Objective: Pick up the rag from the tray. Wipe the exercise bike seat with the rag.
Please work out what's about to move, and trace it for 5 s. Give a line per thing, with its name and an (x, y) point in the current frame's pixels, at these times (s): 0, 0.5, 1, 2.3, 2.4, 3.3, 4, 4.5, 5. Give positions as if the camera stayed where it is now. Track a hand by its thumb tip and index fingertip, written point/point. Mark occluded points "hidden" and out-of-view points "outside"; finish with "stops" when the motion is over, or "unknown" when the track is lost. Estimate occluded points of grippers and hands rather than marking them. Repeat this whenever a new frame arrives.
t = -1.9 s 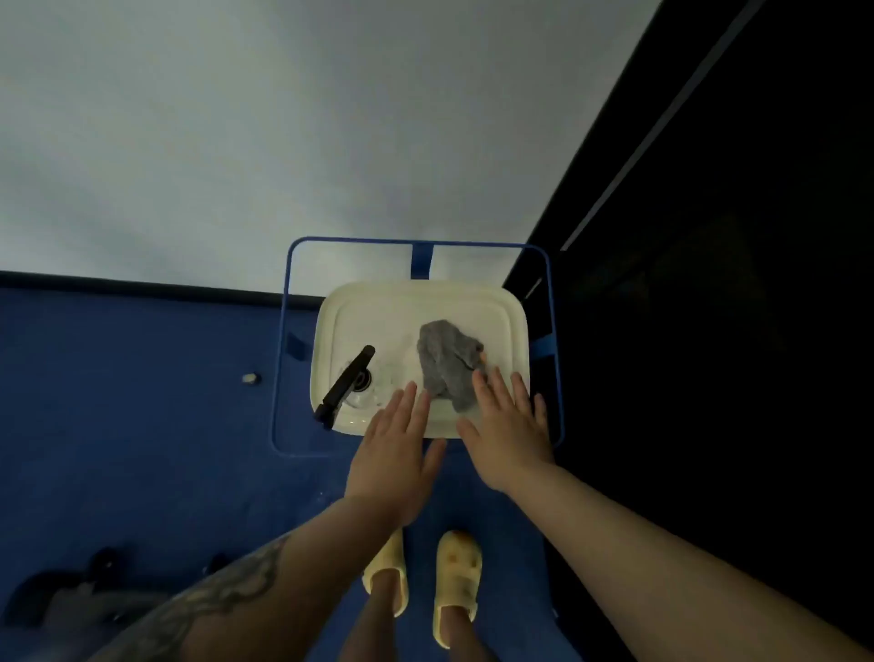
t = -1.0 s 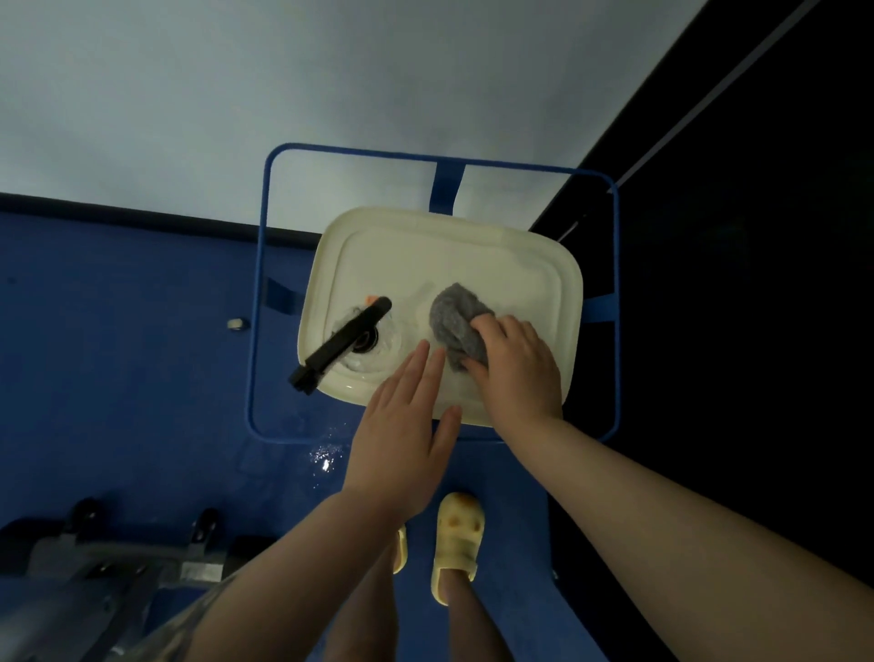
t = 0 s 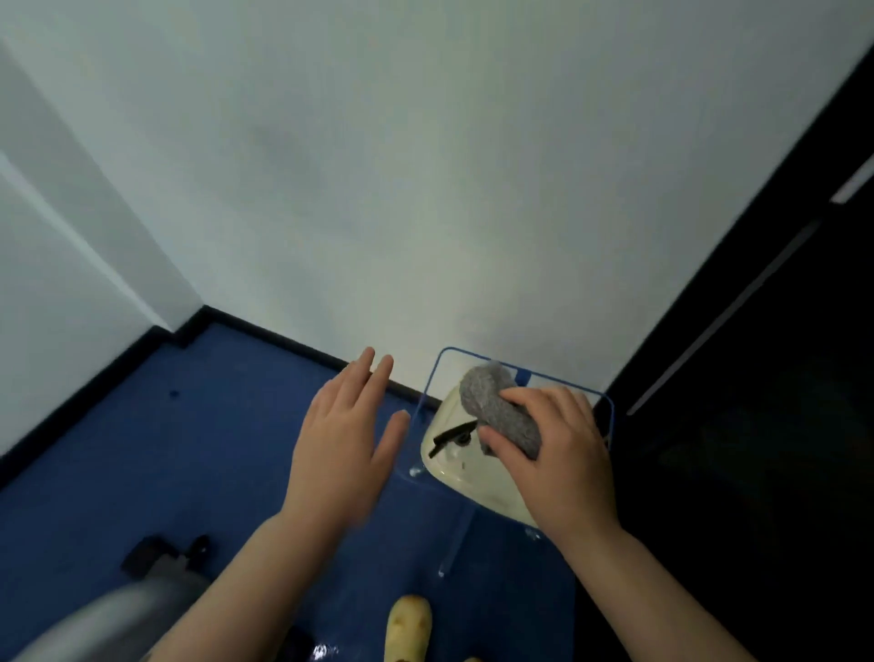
gray rag: (500, 410) (91, 441) hidden hidden hidden hidden hidden hidden hidden
left hand: (408, 411)/(391, 352) outside unknown
right hand: (482, 432)/(500, 397) (64, 494)/(74, 426) unknown

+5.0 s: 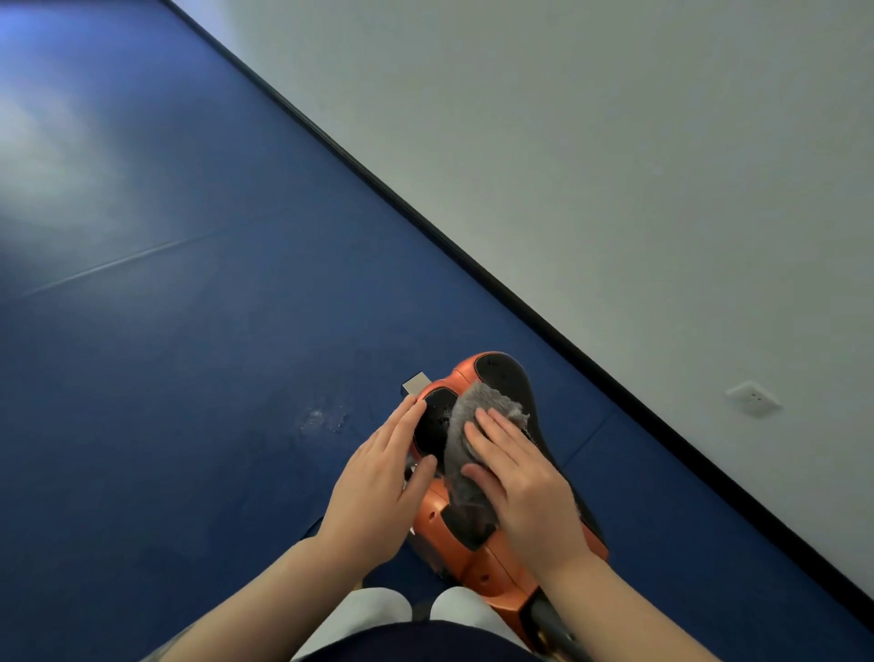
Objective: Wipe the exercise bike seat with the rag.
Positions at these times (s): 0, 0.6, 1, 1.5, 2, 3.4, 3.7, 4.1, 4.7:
gray rag: (478, 437) (473, 423) (467, 416) (458, 412) (456, 421) (534, 477) (518, 457) (515, 454) (530, 451)
left hand: (437, 453)/(425, 392) (426, 457)/(424, 399) (402, 449)/(419, 404) (396, 447)/(413, 404) (409, 435)/(423, 400) (494, 422)/(492, 375) (492, 422)/(484, 376) (484, 419)/(475, 377) (464, 378)/(470, 356)
right hand: (470, 467)/(470, 427) (476, 439)/(459, 404) (438, 439)/(449, 412) (430, 416)/(428, 391) (429, 460)/(421, 412) (531, 468)/(549, 434) (514, 432)/(541, 393) (513, 427)/(538, 379) (523, 413)/(519, 364)

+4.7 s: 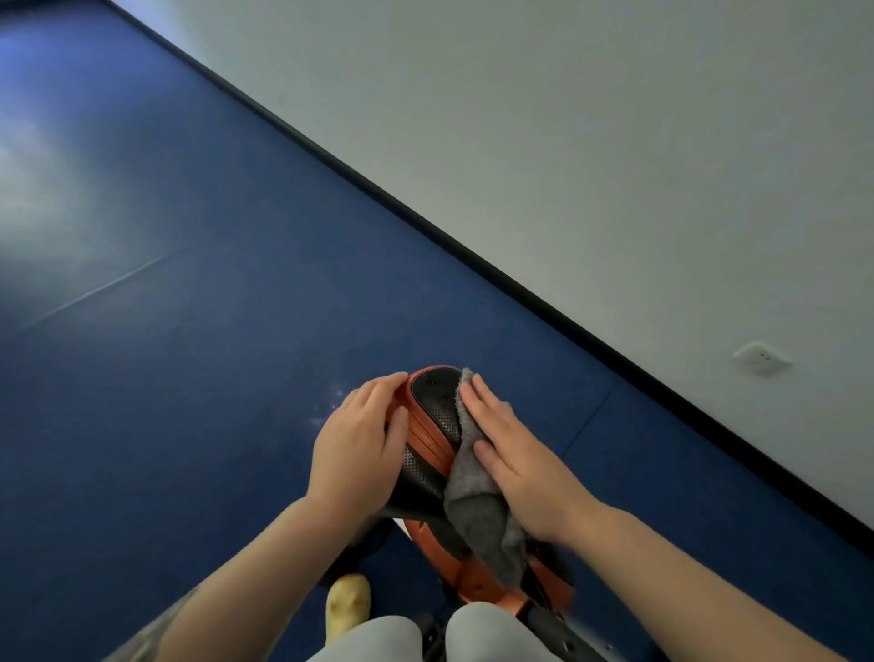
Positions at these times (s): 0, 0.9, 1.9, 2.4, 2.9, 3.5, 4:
gray rag: (478, 482) (470, 443) (461, 448) (437, 431) (427, 414) (438, 422) (443, 428)
left hand: (398, 405)/(406, 377) (397, 408)/(405, 377) (392, 408)/(400, 376) (389, 406)/(402, 376) (367, 402)/(392, 391) (370, 403)/(394, 400) (376, 402)/(392, 398)
right hand: (469, 438)/(461, 381) (461, 390)/(453, 353) (458, 420)/(460, 368) (427, 406)/(422, 361) (399, 408)/(391, 369) (409, 368)/(410, 369) (434, 376)/(441, 360)

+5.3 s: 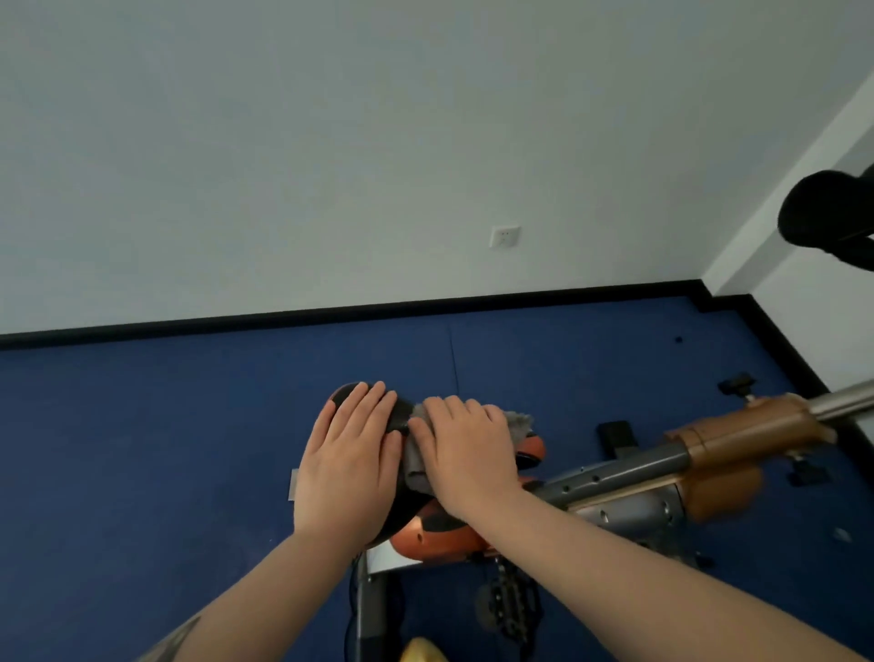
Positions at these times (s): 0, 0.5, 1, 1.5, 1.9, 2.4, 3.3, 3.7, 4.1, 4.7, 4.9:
gray rag: (457, 442) (459, 449) (468, 450) (490, 449) (493, 434) (445, 445) (409, 467) (431, 456) (453, 460) (377, 478) (360, 478)
left hand: (391, 429)/(389, 395) (386, 433)/(389, 396) (382, 432)/(388, 395) (383, 431)/(388, 395) (394, 427)/(398, 388) (403, 398)/(413, 398) (399, 394)/(416, 396) (397, 394)/(415, 398) (399, 394)/(419, 397) (405, 405)/(427, 404) (410, 402)/(439, 409)
right hand: (416, 413)/(427, 415) (415, 417)/(424, 414) (434, 425)/(434, 410) (522, 415)/(546, 409) (537, 410)/(554, 421) (477, 429)/(527, 469) (434, 453)/(470, 466) (458, 446)/(479, 462) (482, 449)/(489, 468) (396, 460)/(452, 483) (389, 464)/(448, 484)

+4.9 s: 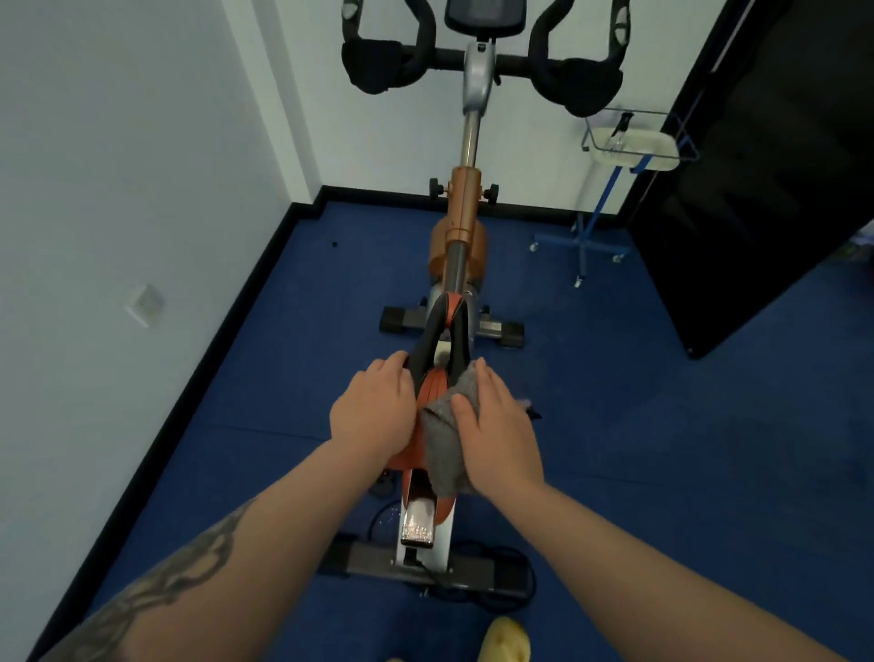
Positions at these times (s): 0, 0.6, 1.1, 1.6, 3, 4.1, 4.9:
gray rag: (455, 429) (437, 386) (435, 380) (446, 401) (471, 428) (455, 431) (767, 613)
left hand: (399, 365)/(406, 353) (400, 367)/(410, 355) (401, 366)/(410, 353) (413, 366)/(426, 359) (435, 375)/(472, 363) (434, 372)/(464, 355) (581, 465)/(581, 404)
right hand: (458, 388)/(481, 350) (438, 351)/(478, 335) (443, 348)/(475, 334) (449, 361)/(474, 367) (506, 440)/(542, 455) (424, 423)/(461, 390) (753, 571)/(735, 507)

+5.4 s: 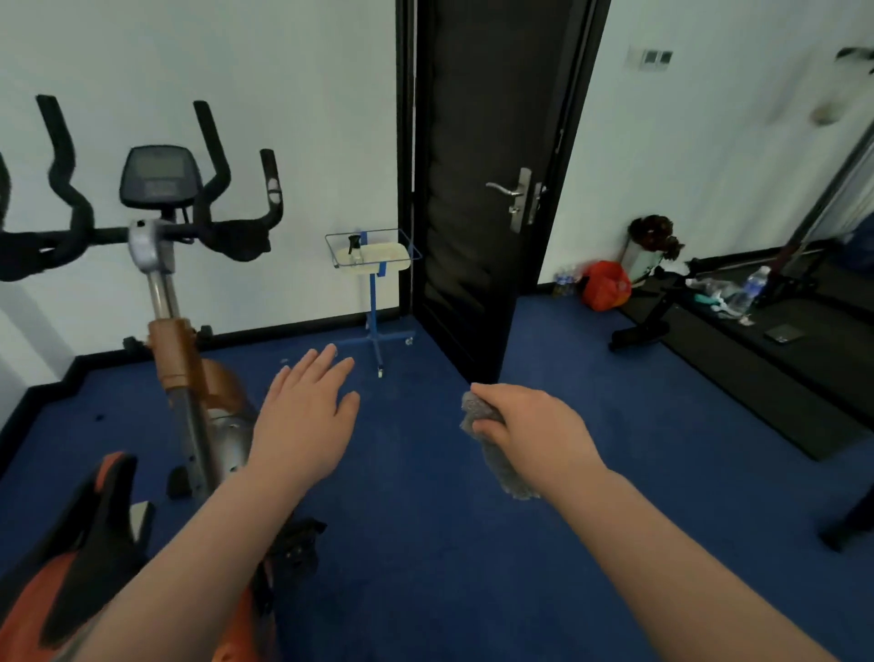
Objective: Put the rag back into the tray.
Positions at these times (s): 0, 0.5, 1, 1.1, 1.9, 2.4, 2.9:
gray rag: (494, 444) (515, 297) (535, 243) (534, 235) (453, 199) (428, 188) (405, 203)
left hand: (354, 384)/(350, 344) (430, 280)/(419, 256) (469, 239)/(457, 226) (471, 227)/(458, 215) (401, 185)/(395, 181) (388, 183)/(384, 182) (376, 201)/(373, 202)
right hand: (475, 412)/(474, 391) (500, 276)/(496, 268) (524, 227)/(519, 222) (524, 218)/(517, 212) (443, 188)/(441, 187) (419, 178)/(416, 175) (397, 197)/(396, 198)

